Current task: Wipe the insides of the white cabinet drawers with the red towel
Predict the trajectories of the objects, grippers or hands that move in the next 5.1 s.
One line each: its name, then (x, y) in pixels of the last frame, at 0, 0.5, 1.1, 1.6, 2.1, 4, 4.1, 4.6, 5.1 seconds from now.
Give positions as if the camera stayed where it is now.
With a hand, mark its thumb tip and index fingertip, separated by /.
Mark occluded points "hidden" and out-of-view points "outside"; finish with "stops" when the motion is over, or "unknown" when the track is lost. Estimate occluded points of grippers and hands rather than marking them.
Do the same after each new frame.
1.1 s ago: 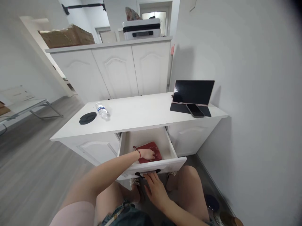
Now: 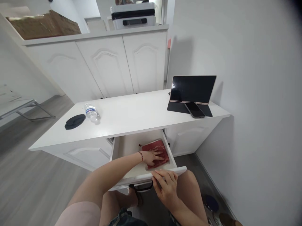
red and white towel: (156, 153) (153, 140) (149, 139) (142, 139) (132, 141) (157, 159) (156, 153) (149, 141) (137, 146)
left hand: (154, 166)/(164, 160) (158, 154)/(161, 142) (151, 145)/(153, 138) (143, 147)/(146, 139) (129, 148)/(135, 139) (147, 170)/(159, 166) (148, 164)/(158, 156) (148, 151)/(153, 141) (136, 146)/(138, 141)

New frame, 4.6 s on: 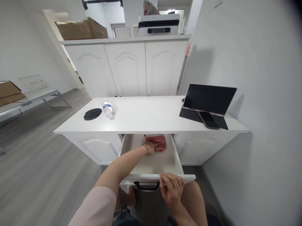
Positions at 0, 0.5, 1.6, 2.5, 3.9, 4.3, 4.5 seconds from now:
red and white towel: (157, 143) (146, 145) (97, 168) (143, 153) (165, 169) (140, 173) (128, 172)
white drawer with black handle: (148, 176) (148, 180) (148, 163) (148, 158) stops
left hand: (155, 153)/(160, 145) (145, 145)/(147, 141) (112, 173)/(109, 162) (156, 164)/(154, 151) (162, 178)/(171, 173) (138, 178)/(146, 171) (127, 178)/(134, 170)
right hand: (163, 178)/(160, 175) (163, 180)/(160, 174) (148, 174)/(145, 172) (160, 190)/(153, 184) (182, 204)/(175, 195) (177, 166)/(175, 156) (173, 160)/(171, 152)

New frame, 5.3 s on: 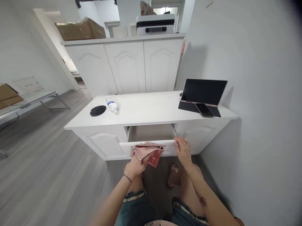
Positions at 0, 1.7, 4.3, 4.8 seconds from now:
red and white towel: (149, 153) (125, 146) (151, 189) (146, 173)
white drawer with black handle: (152, 145) (153, 146) (151, 132) (151, 132)
left hand: (147, 160)/(154, 151) (127, 155)/(128, 145) (140, 183)/(146, 177) (139, 170)/(140, 164)
right hand: (176, 143)/(173, 139) (161, 158)/(159, 151) unknown

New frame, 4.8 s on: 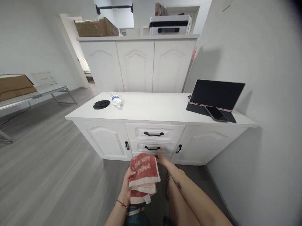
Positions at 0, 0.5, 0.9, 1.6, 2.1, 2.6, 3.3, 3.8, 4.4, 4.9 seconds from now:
red and white towel: (144, 176) (140, 173) (139, 173) (124, 174) (120, 176) (132, 162) (144, 150) (150, 158) (162, 165) (163, 154)
white drawer with black handle: (152, 148) (152, 146) (153, 149) (154, 162) (155, 176) (157, 174) stops
left hand: (137, 172)/(138, 165) (133, 170)/(136, 165) (132, 170)/(135, 165) (118, 174)/(121, 170) (114, 176)/(116, 171) (128, 157)/(131, 155) (149, 153)/(147, 152) (155, 168)/(157, 157) (156, 172)/(167, 173) (166, 164)/(169, 158)

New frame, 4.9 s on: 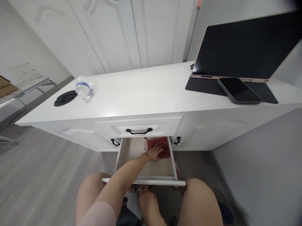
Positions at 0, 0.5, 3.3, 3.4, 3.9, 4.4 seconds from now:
red and white towel: (158, 148) (152, 142) (160, 164) (160, 163) (128, 167) (103, 220)
left hand: (161, 160)/(165, 152) (155, 147)/(159, 137) (157, 173)/(165, 170) (156, 172)/(163, 167) (119, 173)/(117, 173) (88, 209)/(96, 202)
right hand: (145, 196)/(140, 187) (145, 197)/(140, 186) (142, 198)/(140, 186) (141, 200)/(141, 185) (156, 189)/(154, 187) (165, 179)/(167, 176)

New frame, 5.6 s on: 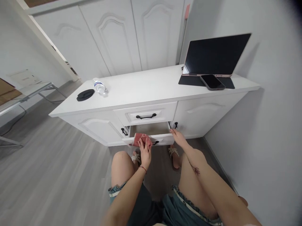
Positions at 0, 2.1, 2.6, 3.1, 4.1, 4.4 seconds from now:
red and white towel: (143, 141) (132, 150) (129, 147) (143, 143) (157, 139) (150, 137)
left hand: (149, 146)/(147, 139) (134, 153)/(138, 147) (130, 152)/(135, 145) (150, 147)/(154, 143) (158, 144)/(165, 140) (150, 144)/(160, 141)

